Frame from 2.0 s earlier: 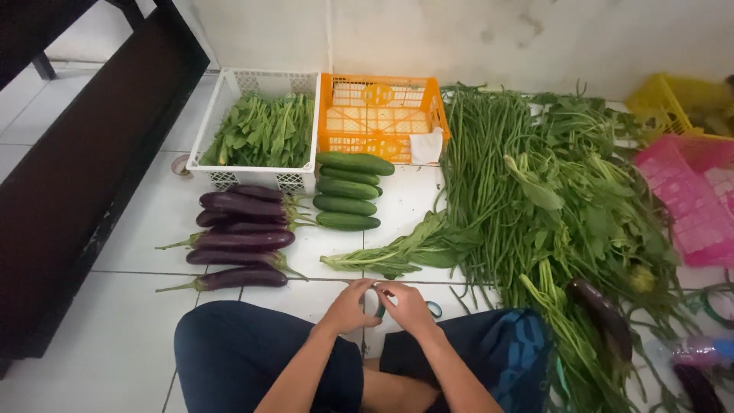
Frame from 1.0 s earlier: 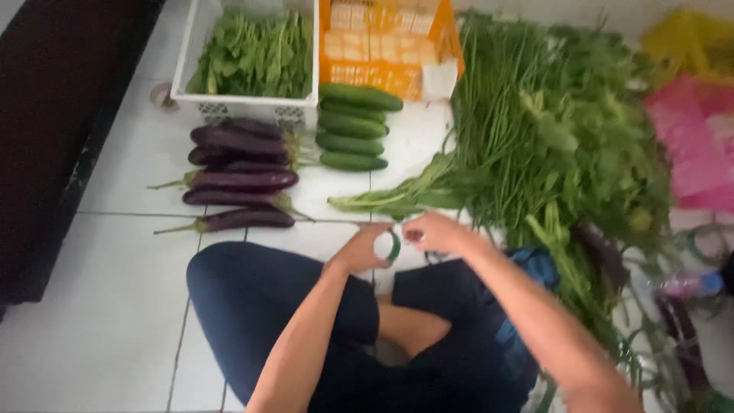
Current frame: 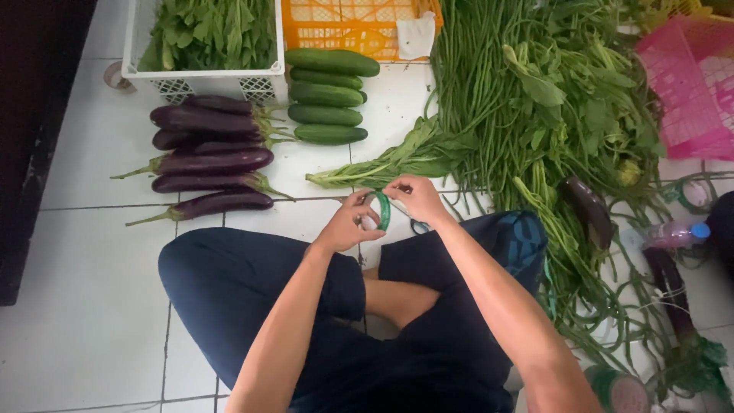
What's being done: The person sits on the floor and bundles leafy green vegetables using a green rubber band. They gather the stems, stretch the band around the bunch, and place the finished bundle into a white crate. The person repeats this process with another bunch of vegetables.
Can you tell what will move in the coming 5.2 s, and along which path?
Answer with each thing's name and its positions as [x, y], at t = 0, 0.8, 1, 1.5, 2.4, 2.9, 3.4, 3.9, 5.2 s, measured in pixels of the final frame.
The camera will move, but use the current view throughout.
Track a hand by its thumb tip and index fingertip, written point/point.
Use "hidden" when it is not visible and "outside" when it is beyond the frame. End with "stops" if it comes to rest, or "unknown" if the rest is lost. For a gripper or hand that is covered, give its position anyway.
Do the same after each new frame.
green tape roll: [377, 211] [376, 224] [373, 223] [370, 223] [369, 220] [367, 214] [367, 219] [368, 222] [369, 226]
left hand: [386, 232]/[378, 222] [391, 225]/[379, 226] [388, 225]/[375, 202] [385, 224]/[378, 207] [384, 219]/[373, 204] [379, 215]/[370, 198] [377, 214]/[369, 191] [382, 221]/[374, 194] [381, 217]/[371, 203]
right hand: [384, 195]/[387, 192] [388, 195]/[390, 192] [390, 192]/[391, 191] [388, 190]/[390, 188] [402, 186]/[409, 178] [425, 228]/[433, 210] [426, 226]/[434, 205] [377, 201]/[370, 188] [410, 201]/[418, 200]

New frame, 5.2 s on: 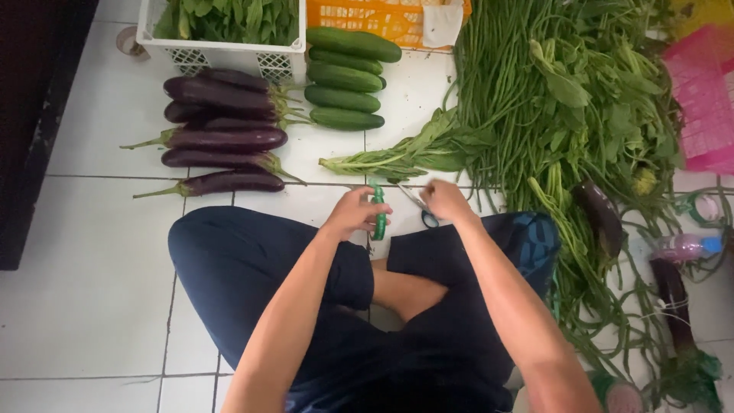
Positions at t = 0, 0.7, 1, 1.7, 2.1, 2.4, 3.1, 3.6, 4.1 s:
scissors with dark handles: [423, 209] [424, 210] [439, 200] [432, 198] [431, 198] [430, 198] [427, 195] [427, 194] [439, 197]
right hand: [419, 194]/[425, 194] [436, 218]/[439, 211] [443, 207]/[445, 196] [447, 205]/[442, 196] [444, 204]/[440, 197] [442, 204]/[439, 197] [440, 201]/[438, 194] [440, 200]/[439, 194] [453, 202]/[454, 195]

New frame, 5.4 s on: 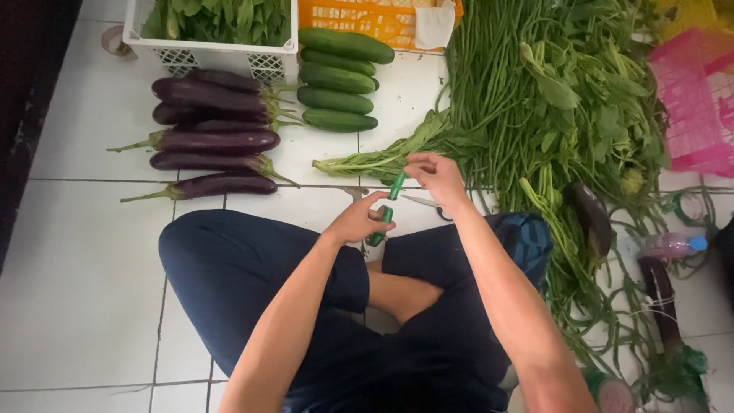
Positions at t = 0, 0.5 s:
short strip of green tape: [397, 185] [418, 164]
right hand: [407, 171]/[409, 159] [423, 154]/[427, 145]

